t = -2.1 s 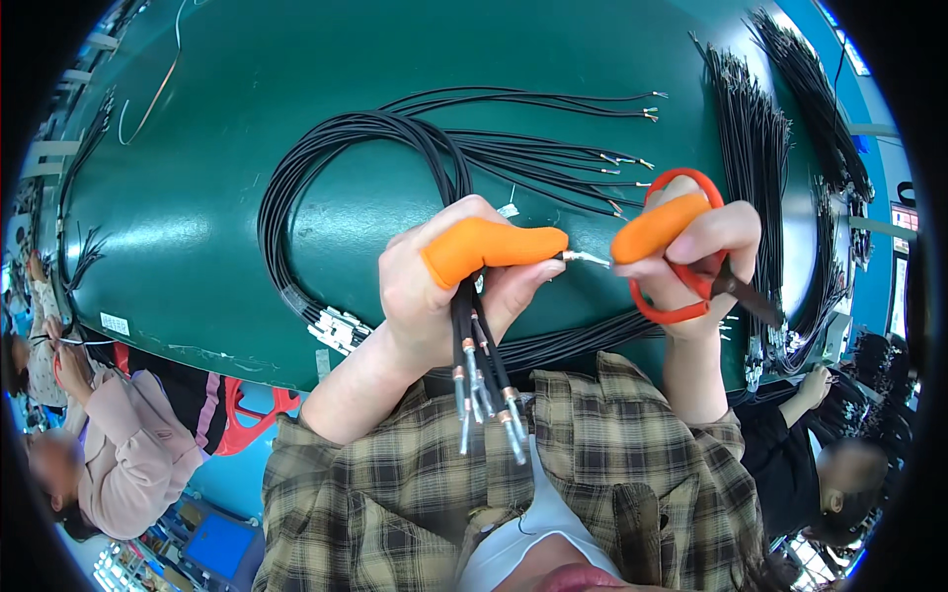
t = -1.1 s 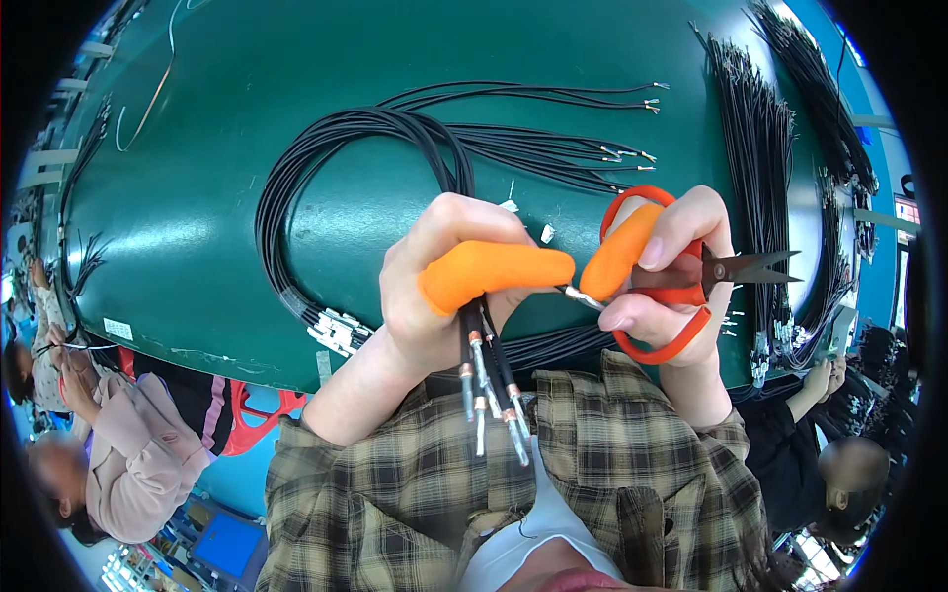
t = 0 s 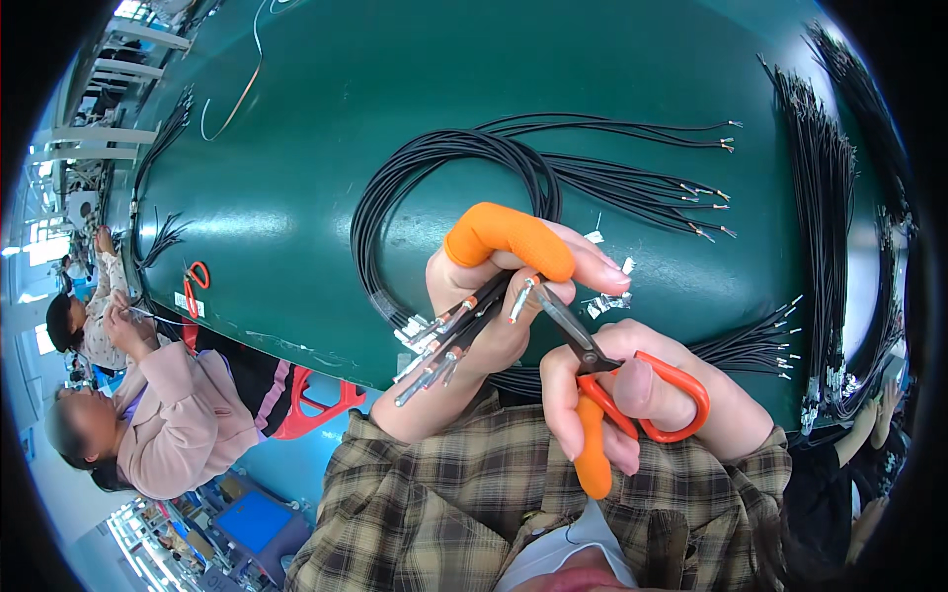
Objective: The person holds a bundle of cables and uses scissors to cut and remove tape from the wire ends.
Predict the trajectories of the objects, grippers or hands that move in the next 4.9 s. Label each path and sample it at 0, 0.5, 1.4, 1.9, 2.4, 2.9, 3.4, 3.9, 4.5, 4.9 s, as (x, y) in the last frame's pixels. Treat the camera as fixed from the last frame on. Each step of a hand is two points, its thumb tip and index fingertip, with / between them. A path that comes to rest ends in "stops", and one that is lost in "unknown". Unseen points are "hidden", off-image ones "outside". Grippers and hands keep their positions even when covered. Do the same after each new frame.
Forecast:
orange-handled scissors: (591, 358) (599, 364) (610, 372) (607, 375) (617, 374) (651, 370) (790, 274) (776, 297) (802, 319) (768, 298)
single black cable: (529, 286) (539, 294) (560, 299) (562, 302) (566, 306) (587, 317) (635, 302) (665, 289) (657, 268) (649, 280)
left hand: (547, 287)/(563, 286) (559, 270)/(569, 272) (561, 264)/(602, 263) (569, 298)/(590, 261) (577, 288)/(593, 268) (605, 298)/(604, 293) (632, 297)/(628, 272) (640, 290)/(650, 268) (643, 275)/(639, 253) (645, 290)/(641, 248)
right hand: (616, 372)/(574, 449) (624, 379)/(586, 450) (679, 340)/(567, 468) (671, 369)/(572, 460) (676, 357)/(589, 465) (711, 330)/(652, 464) (715, 307)/(717, 269) (685, 304)/(722, 278) (726, 305)/(770, 276) (675, 300)/(724, 259)

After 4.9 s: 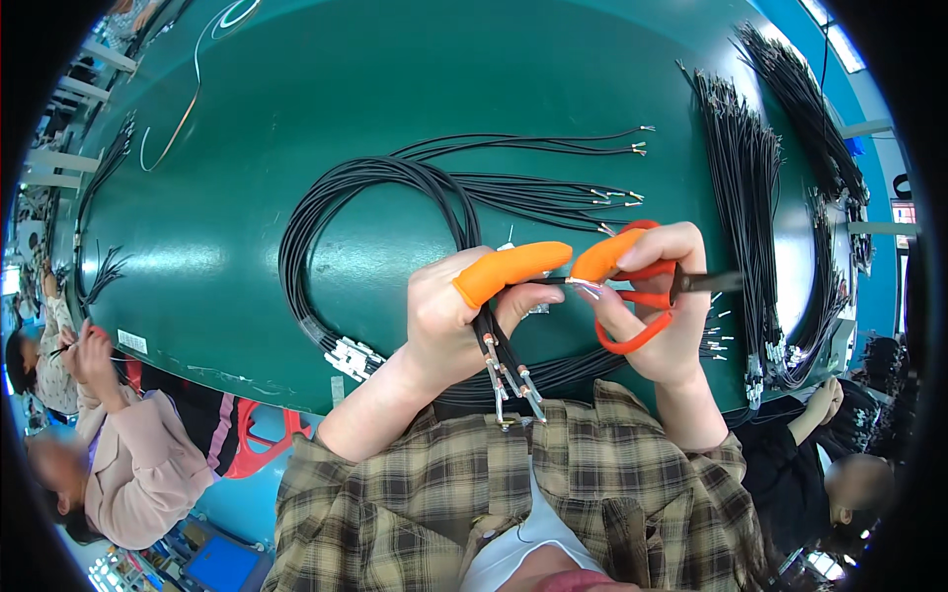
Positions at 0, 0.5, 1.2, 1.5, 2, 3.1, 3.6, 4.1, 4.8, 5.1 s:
orange-handled scissors: (675, 283) (647, 272) (613, 260) (665, 240) (619, 268) (627, 263) (582, 336) (560, 326) (665, 255) (662, 210)
looped bundle of black cables: (367, 169) (367, 173) (360, 174) (353, 179) (350, 179) (359, 176) (363, 176) (362, 174) (370, 173) (373, 173)
single black cable: (554, 281) (543, 281) (535, 274) (514, 268) (529, 288) (540, 289) (534, 274) (536, 275) (555, 274) (607, 208)
left hand: (552, 291)/(544, 252) (548, 296)/(535, 280) (523, 267)/(518, 263) (475, 255)/(480, 220) (542, 312)/(516, 263) (529, 292)/(524, 276) (526, 284)/(514, 266) (515, 291)/(510, 267) (543, 294)/(535, 274) (502, 276)/(492, 253)
right hand: (583, 297)/(625, 253) (585, 264)/(610, 252) (525, 288)/(563, 225) (585, 272)/(624, 214) (534, 293)/(574, 242) (543, 290)/(600, 211) (582, 372)/(547, 358) (588, 345)/(534, 367) (558, 297)/(608, 218) (629, 199)/(646, 173)

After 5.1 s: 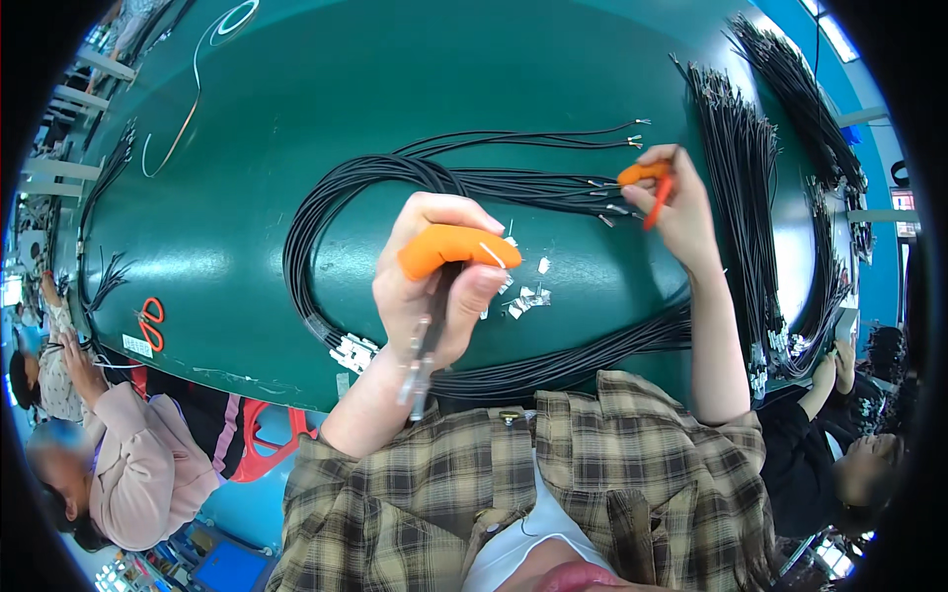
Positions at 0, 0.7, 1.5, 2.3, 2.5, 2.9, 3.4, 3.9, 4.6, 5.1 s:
orange-handled scissors: (659, 200) (630, 288) (684, 246) (634, 337) (702, 299) (679, 292) (665, 330) (654, 260) (509, 347) (513, 345)
looped bundle of black cables: (373, 167) (360, 176) (356, 176) (353, 178) (359, 174) (362, 174) (377, 170) (375, 169) (359, 167) (359, 169)
single black cable: hidden hidden (539, 263) (547, 270) (554, 264) (553, 283) (542, 316) (473, 300) (444, 290) (448, 298)
left hand: (501, 264)/(491, 241) (533, 275)/(515, 193) (542, 267)/(539, 247) (543, 274)/(542, 250) (542, 273)/(535, 250) (543, 289)/(534, 264) (527, 295)/(531, 285) (485, 268)/(488, 265) (486, 286)/(493, 275) (487, 297)/(492, 270)
right hand: (626, 190)/(642, 164) (552, 312)/(559, 265) (576, 260)/(631, 218) (565, 311)/(588, 299) (608, 280)/(666, 248) (574, 326)/(637, 244) (550, 372)/(611, 292) (711, 289)/(585, 280) (528, 354)/(507, 439) (532, 351)/(510, 432)

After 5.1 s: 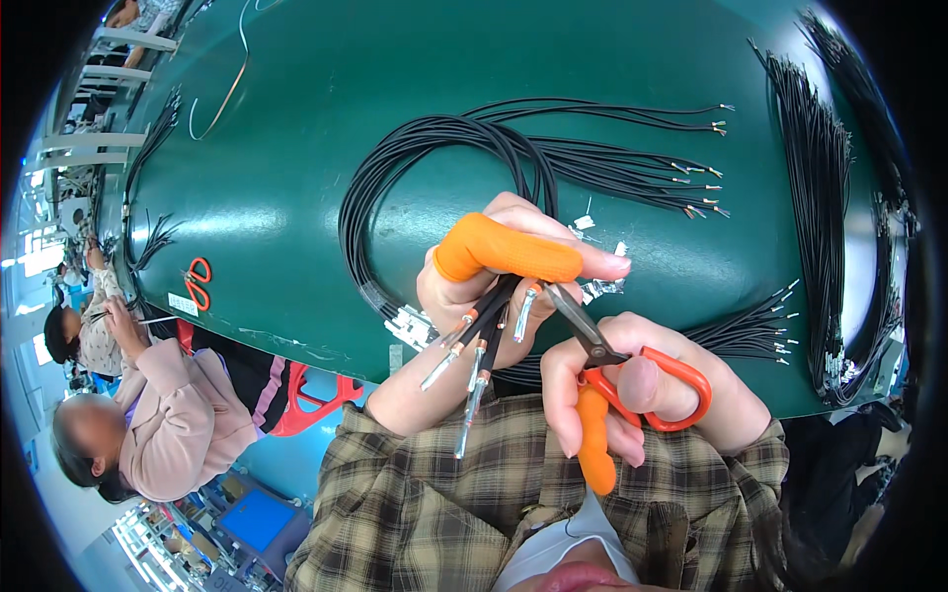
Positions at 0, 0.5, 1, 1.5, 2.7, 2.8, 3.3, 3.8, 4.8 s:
orange-handled scissors: (600, 354) (592, 362) (629, 344) (772, 323) (777, 235) (776, 251) (763, 276) (659, 358) (614, 373)
single black cable: (532, 290) (527, 289) (517, 284) (611, 297) (603, 279) (606, 282) (620, 291) (552, 293) (561, 313)
left hand: (576, 295)/(584, 262) (566, 303)/(585, 279) (583, 290)/(587, 270) (622, 285)/(599, 244) (619, 284)/(602, 245) (613, 293)/(596, 248) (617, 293)/(591, 250) (598, 281)/(578, 258) (593, 293)/(587, 274)
right hand: (628, 373)/(577, 443) (591, 386)/(572, 449) (623, 378)/(587, 428) (619, 311)/(681, 264) (658, 278)/(705, 197) (633, 309)/(696, 211) (626, 294)/(688, 229) (687, 404)/(607, 417) (625, 393)/(592, 447)

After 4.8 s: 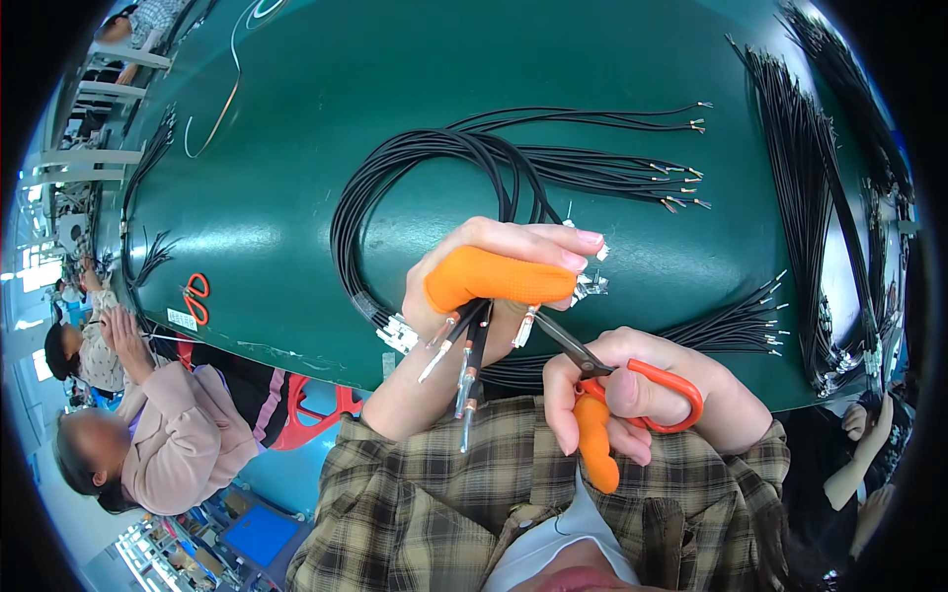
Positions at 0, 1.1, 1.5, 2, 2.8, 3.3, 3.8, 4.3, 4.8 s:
orange-handled scissors: (590, 366) (753, 280) (750, 288) (672, 332) (707, 308) (780, 308) (738, 262) (714, 344) (771, 271)
single black cable: (533, 309) (634, 299) (650, 287) (640, 255) (628, 270) (628, 269) (645, 276) (631, 280) (625, 269)
left hand: (563, 288)/(557, 272) (611, 287)/(617, 269) (604, 291)/(631, 266) (621, 269)/(622, 246) (612, 277)/(619, 238) (617, 276)/(613, 241) (624, 287)/(628, 254) (623, 286)/(631, 238) (621, 277)/(610, 240)
right hand: (597, 381)/(574, 440) (665, 313)/(695, 267) (665, 291)/(700, 269) (660, 309)/(653, 312) (661, 278)/(681, 270) (690, 281)/(757, 252) (670, 272)/(710, 260) (656, 306)/(699, 318) (675, 313)/(728, 231)

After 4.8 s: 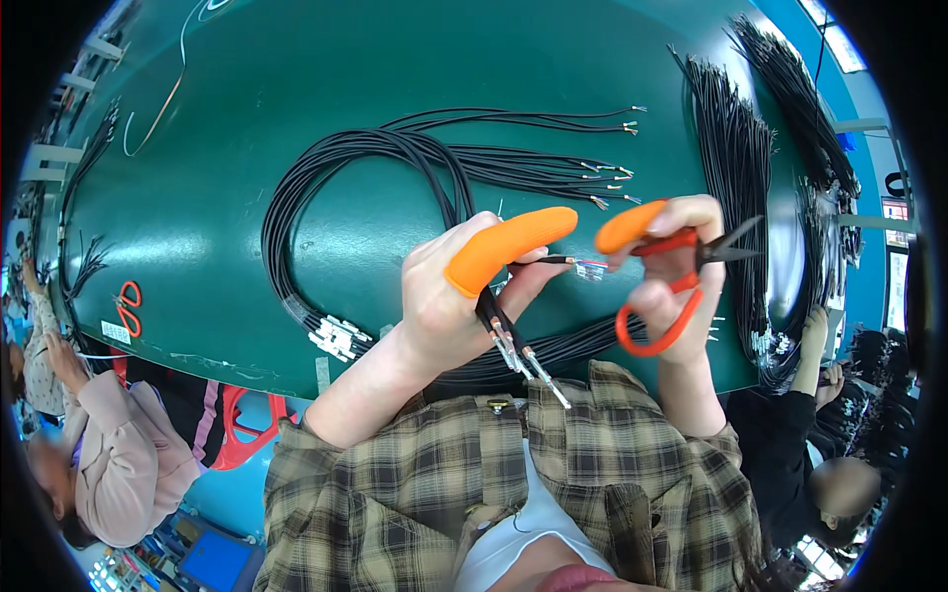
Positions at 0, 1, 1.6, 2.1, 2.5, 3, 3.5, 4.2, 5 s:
orange-handled scissors: (704, 253) (649, 257) (641, 281) (604, 320) (615, 310) (649, 270) (575, 305) (565, 302) (700, 193)
looped bundle of black cables: (358, 142) (365, 140) (360, 140) (357, 140) (357, 138) (356, 136) (360, 137) (366, 133) (407, 126)
single black cable: (557, 259) (548, 264) (533, 253) (535, 275) (545, 266) (537, 246) (529, 251) (536, 254) (603, 190)
left hand: (553, 268)/(542, 231) (543, 273)/(535, 244) (552, 297)/(511, 210) (545, 292)/(516, 239) (531, 279)/(507, 256) (526, 252)/(515, 239) (502, 250)/(504, 244) (505, 260)/(509, 257) (441, 217)/(453, 197)
right hand: (610, 298)/(660, 219) (571, 261)/(599, 226) (547, 261)/(622, 219) (523, 284)/(596, 264) (523, 273)/(602, 258) (544, 266)/(605, 225) (576, 343)/(551, 356) (603, 285)/(544, 372) (633, 199)/(665, 172)

